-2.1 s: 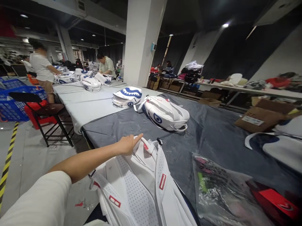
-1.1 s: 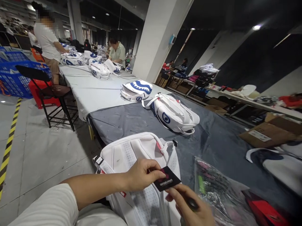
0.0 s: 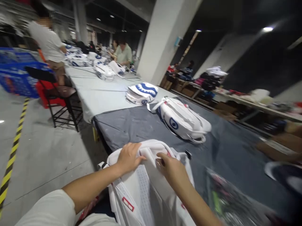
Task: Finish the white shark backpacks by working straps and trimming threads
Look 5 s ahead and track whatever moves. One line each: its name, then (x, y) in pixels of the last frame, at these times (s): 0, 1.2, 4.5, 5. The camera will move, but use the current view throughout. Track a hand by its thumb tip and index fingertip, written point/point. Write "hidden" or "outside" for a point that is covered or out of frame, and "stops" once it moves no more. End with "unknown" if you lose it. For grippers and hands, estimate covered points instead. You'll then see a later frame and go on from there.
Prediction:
white shark backpack: (149, 185) (145, 172) hidden hidden
green and black thread trimming tool: (161, 162) (157, 154) hidden hidden
left hand: (147, 158)/(142, 145) (149, 162)/(144, 144) (196, 162)/(199, 157) (196, 149)/(193, 143)
right hand: (159, 160)/(156, 160) (150, 151)/(151, 157) unknown

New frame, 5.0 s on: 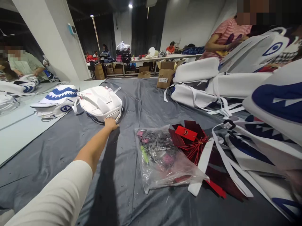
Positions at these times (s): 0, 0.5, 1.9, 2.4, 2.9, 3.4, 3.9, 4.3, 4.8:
white shark backpack: (100, 104) (54, 209) (75, 218) (82, 209) (83, 209) (85, 207) (82, 212) (76, 206) (66, 198)
green and black thread trimming tool: hidden hidden (121, 213) (123, 205) (124, 201) (125, 197) (83, 224) (122, 223) (107, 196)
left hand: (119, 124)/(116, 121) outside outside/(86, 201) (91, 187)/(88, 170) (82, 165)/(80, 153) (91, 169)/(86, 160) (93, 187)/(93, 173) (95, 190)/(92, 178) (92, 192)/(89, 191)

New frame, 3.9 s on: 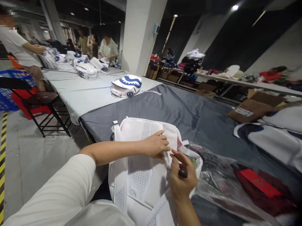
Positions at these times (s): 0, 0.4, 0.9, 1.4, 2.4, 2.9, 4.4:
white shark backpack: (146, 166) (144, 160) (141, 151) (141, 151) (143, 157) (142, 156) (137, 192)
green and black thread trimming tool: (182, 171) (206, 191) (189, 169) (185, 170) (182, 170) (180, 168) (159, 186)
left hand: (164, 157)/(164, 149) (162, 160)/(163, 152) (163, 159)/(161, 158) (163, 159)/(160, 158) (164, 162)/(161, 157) (162, 160)/(161, 155) (148, 167)/(144, 159)
right hand: (172, 157)/(176, 150) (189, 170)/(185, 168) (177, 157)/(174, 164) (173, 158)/(170, 163) (171, 158)/(170, 162) (170, 161)/(169, 161) (153, 175)/(149, 162)

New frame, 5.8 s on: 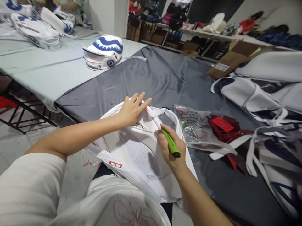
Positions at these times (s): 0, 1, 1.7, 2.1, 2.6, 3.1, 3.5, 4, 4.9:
white shark backpack: (142, 154) (139, 141) (140, 140) (138, 141) (138, 143) (137, 144) (134, 133) (135, 142) (135, 148)
green and black thread trimming tool: (169, 142) (156, 130) (152, 127) (151, 125) (153, 126) (149, 125) (150, 125) (150, 129) (149, 129)
left hand: (138, 120)/(150, 99) (144, 119)/(153, 98) (147, 118)/(152, 97) (145, 117)/(151, 98) (141, 113)/(149, 99) (142, 113)/(148, 99) (143, 120)/(149, 98) (130, 117)/(149, 98) (131, 112)/(147, 101)
right hand: (158, 133)/(160, 124) (151, 130)/(147, 127) (149, 127)/(144, 125) (149, 125)/(143, 124) (149, 126)/(143, 123) (149, 125)/(143, 123) (149, 126)/(143, 124) (148, 129)/(142, 125) (147, 129)/(143, 125)

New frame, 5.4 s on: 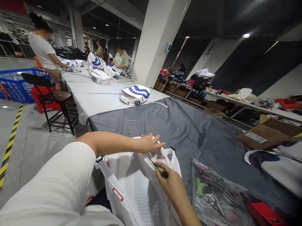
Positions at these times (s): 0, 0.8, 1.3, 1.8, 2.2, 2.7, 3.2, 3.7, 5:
green and black thread trimming tool: (161, 171) (152, 151) (151, 150) (150, 150) (158, 152) (158, 158) (157, 162) (158, 162) (152, 158)
left hand: (149, 147)/(164, 144) (148, 149)/(157, 135) (147, 150)/(157, 135) (147, 147)/(157, 137) (144, 144)/(152, 133) (143, 145)/(153, 134) (144, 145)/(153, 133) (146, 148)/(155, 132) (144, 146)/(153, 133)
right hand: (158, 168)/(155, 163) (150, 150)/(152, 149) (150, 151)/(151, 150) (150, 152)/(152, 151) (156, 149)/(157, 151) (153, 157)/(150, 153) (153, 160)/(150, 155) (154, 160)/(151, 154) (150, 157)/(147, 151)

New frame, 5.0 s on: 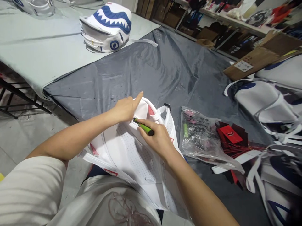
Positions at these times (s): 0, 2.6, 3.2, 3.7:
white shark backpack: (137, 154) (139, 146) (136, 164) (129, 178)
green and black thread trimming tool: (144, 127) hidden hidden (209, 181)
left hand: (132, 114)/(142, 93) (134, 115)/(141, 94) (166, 135)/(167, 120) (164, 155)/(151, 145)

